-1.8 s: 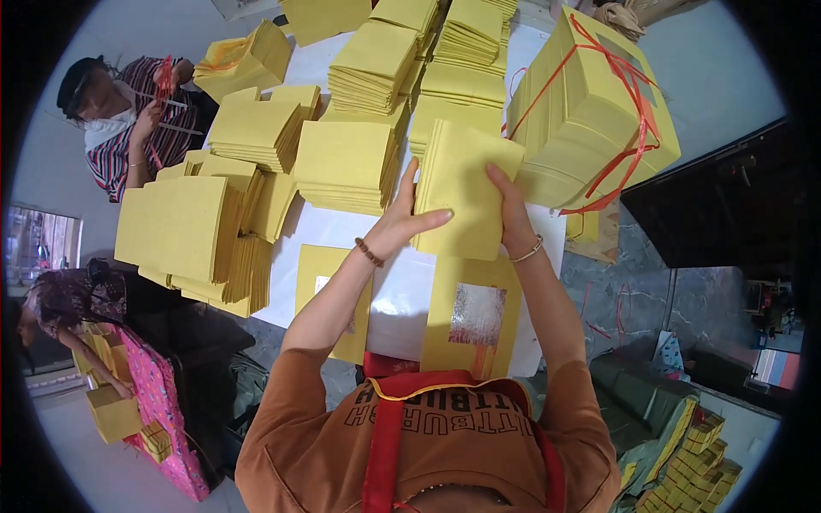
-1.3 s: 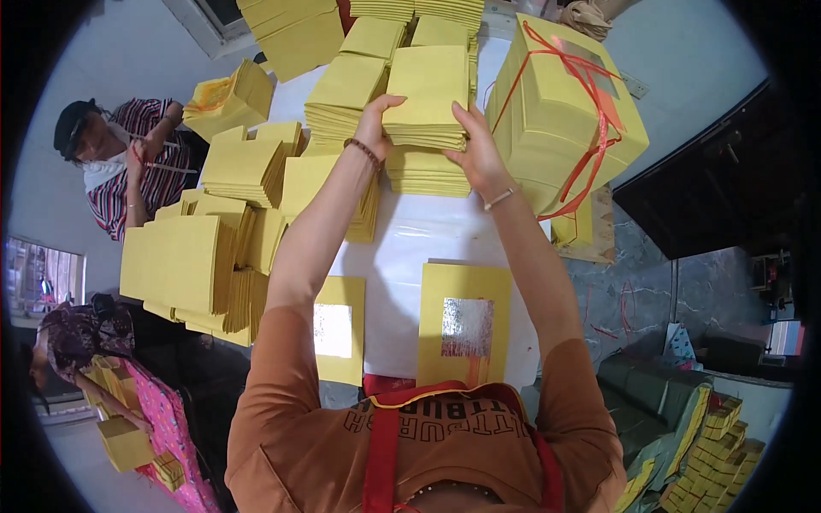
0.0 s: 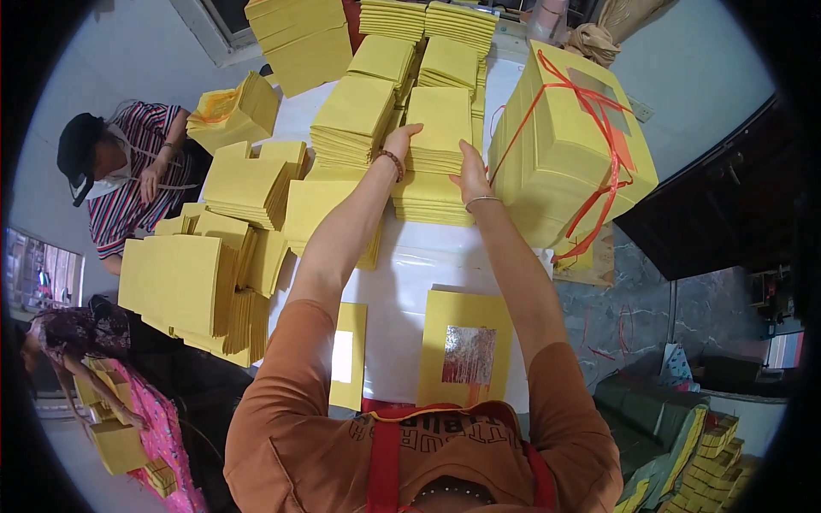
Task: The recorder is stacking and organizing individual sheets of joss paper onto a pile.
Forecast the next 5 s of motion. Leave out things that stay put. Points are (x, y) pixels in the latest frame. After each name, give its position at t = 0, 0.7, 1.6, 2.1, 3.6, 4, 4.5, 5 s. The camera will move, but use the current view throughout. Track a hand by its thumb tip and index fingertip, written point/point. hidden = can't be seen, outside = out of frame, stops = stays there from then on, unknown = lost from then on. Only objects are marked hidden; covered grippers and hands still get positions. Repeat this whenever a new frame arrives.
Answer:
stack of folded yellow joss paper: (439, 126) (439, 123) (439, 124) (435, 93) stops
stack of folded yellow joss paper: (321, 215) (321, 215) (321, 215) (321, 215) (341, 237) (355, 239) (351, 246) (359, 193)
left hand: (418, 123)/(421, 127) (420, 118)/(423, 125) (421, 110)/(395, 112) (293, 197)/(285, 184) (317, 246)/(294, 244) (334, 269)/(309, 220) (337, 274)/(333, 245) (252, 207)/(302, 182)
right hand: (461, 138)/(462, 141) (457, 143)/(468, 145) (449, 163)/(484, 149) (387, 222)/(408, 205) (369, 248)/(381, 224) (383, 262)/(413, 203) (382, 265)/(394, 220) (417, 187)/(399, 181)

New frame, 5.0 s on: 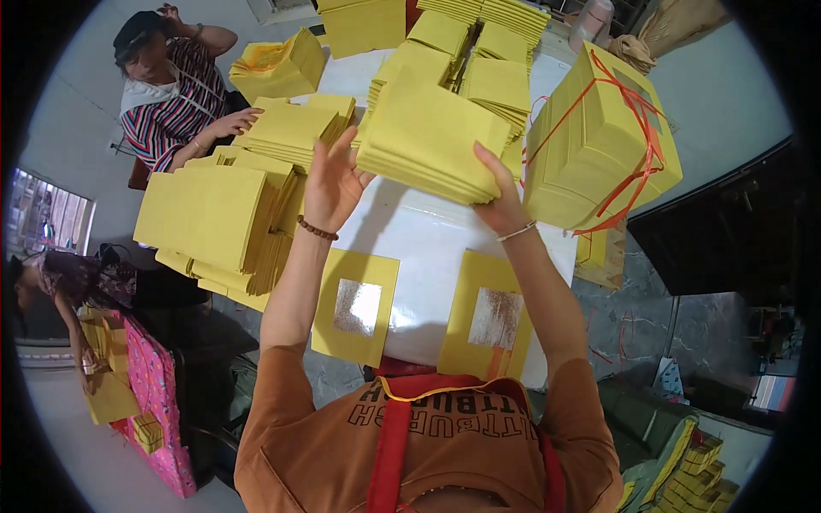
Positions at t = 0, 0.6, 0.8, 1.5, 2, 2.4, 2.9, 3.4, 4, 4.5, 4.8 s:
stack of folded yellow joss paper: (434, 139) (457, 105) (459, 73) outside (443, 18) (440, 17) (445, 15) (449, 14) (443, 11) stops
left hand: (317, 138)/(365, 126) (402, 101)/(390, 86) (403, 71)/(389, 60) outside (405, 9)/(407, 15) (399, 8)/(403, 14) (401, 6)/(401, 14) (406, 3)/(406, 13) outside/(380, 15) outside/(350, 8) (356, 48)/(347, 39)
right hand: (479, 147)/(459, 141) (492, 121)/(473, 115) (496, 89)/(477, 84) (522, 114)/(520, 104) (508, 125)/(506, 116) (510, 139)/(506, 131) (503, 155)/(500, 149) (488, 169)/(485, 164) (485, 171)/(481, 166) (474, 179)/(471, 173) (496, 205)/(493, 195)

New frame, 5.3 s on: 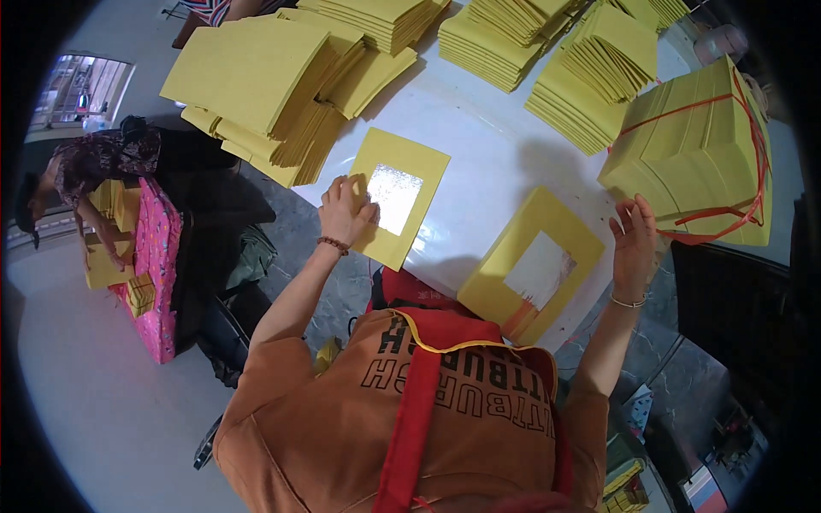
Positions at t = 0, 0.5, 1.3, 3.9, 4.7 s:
pile of yellow foil sheets with red stripe: (536, 267) (536, 267) (536, 268) (536, 247) (536, 247)
thin pile of yellow sheets with silver foil: (393, 199) (415, 198) (409, 187) stops
left hand: (371, 208)/(359, 177) (386, 193)/(376, 146) (504, 248)/(505, 216) (479, 290)/(507, 265) (491, 277)/(490, 273)
right hand: (638, 211)/(636, 197) (637, 271)/(637, 260) (550, 287)/(563, 271) (512, 306)/(542, 282) (507, 317)/(535, 284)

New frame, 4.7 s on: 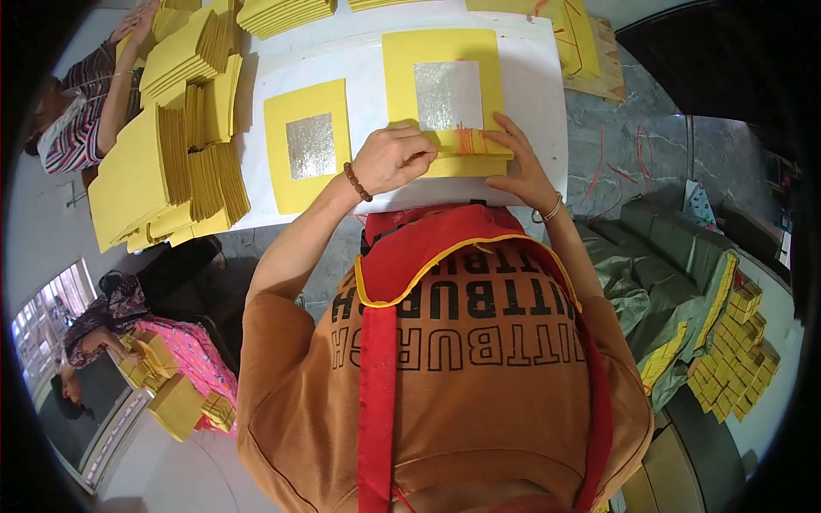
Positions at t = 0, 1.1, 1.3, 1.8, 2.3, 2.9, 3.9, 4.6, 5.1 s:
left hand: (430, 157)/(428, 154) (421, 135)/(423, 138) (422, 137)/(425, 139) (434, 174)/(465, 163) (430, 183)/(457, 151) (426, 181)/(451, 149) (425, 157)/(426, 154) (431, 179)/(440, 154) (427, 183)/(440, 153)
right hand: (485, 183)/(485, 134) (499, 140)/(493, 122) (504, 139)/(493, 121) (502, 131)/(495, 121) (501, 130)/(496, 121) (502, 131)/(496, 122) (510, 134)/(511, 117) (503, 152)/(509, 118) (502, 148)/(506, 119)

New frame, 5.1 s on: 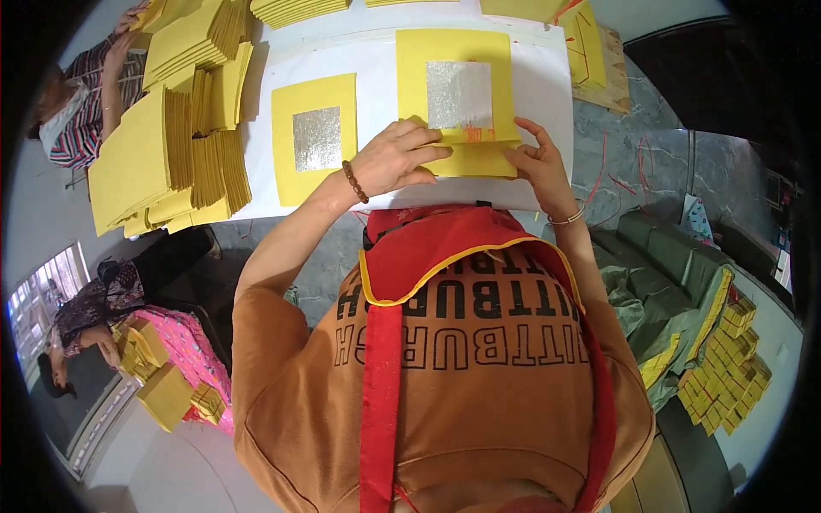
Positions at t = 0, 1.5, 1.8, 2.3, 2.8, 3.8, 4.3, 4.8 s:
small bunch of yellow joss sheets: (467, 140) (464, 133) (464, 129) (460, 130) (462, 116) (468, 108) (463, 108) (461, 106)
left hand: (431, 182)/(447, 153) (430, 160)/(437, 149) (426, 148)/(428, 143) (422, 169)/(419, 120) (395, 132)/(427, 115) (420, 114)/(411, 117) (417, 109)/(406, 111) (429, 99)/(414, 65)
right hand: (508, 152)/(513, 123) (495, 178)/(520, 124) (499, 169)/(533, 107) (495, 138)/(494, 127) (502, 134)/(500, 120) (498, 137)/(508, 104) (495, 124)/(503, 100) (494, 122)/(502, 101)

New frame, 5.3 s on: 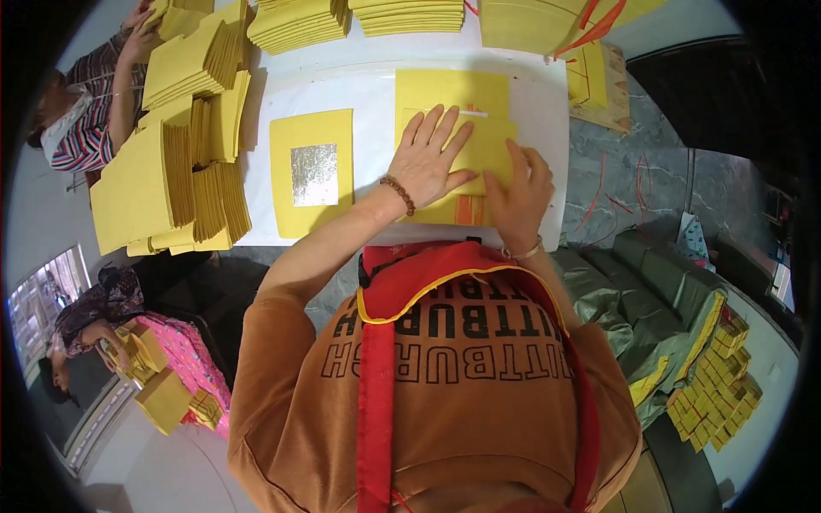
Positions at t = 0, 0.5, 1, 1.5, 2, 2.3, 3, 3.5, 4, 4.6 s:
pile of yellow foil sheets with red stripe: (453, 92) (453, 92) (453, 92) (453, 92) (453, 92) (453, 92) (453, 92) (455, 144) stops
small bunch of yellow joss sheets: (462, 154) (462, 152) (459, 155) (459, 156) (337, 77) (317, 74) (307, 79) stops
left hand: (471, 173)/(468, 125) (457, 159)/(460, 118) (449, 194)/(461, 153) (450, 169)/(461, 144) (327, 89)/(333, 66) (310, 89)/(318, 68) (324, 111)/(335, 82) (409, 152)/(394, 128) (437, 208)/(443, 174) (442, 207)/(442, 199)
right hand: (486, 176)/(501, 146) (443, 224)/(454, 179) (470, 225)/(486, 182) (506, 203)/(516, 166) (546, 174)/(533, 157) (541, 176)/(527, 166) (533, 166)/(522, 157) (517, 144)/(511, 121) (519, 176)/(516, 148) (523, 168)/(498, 164)

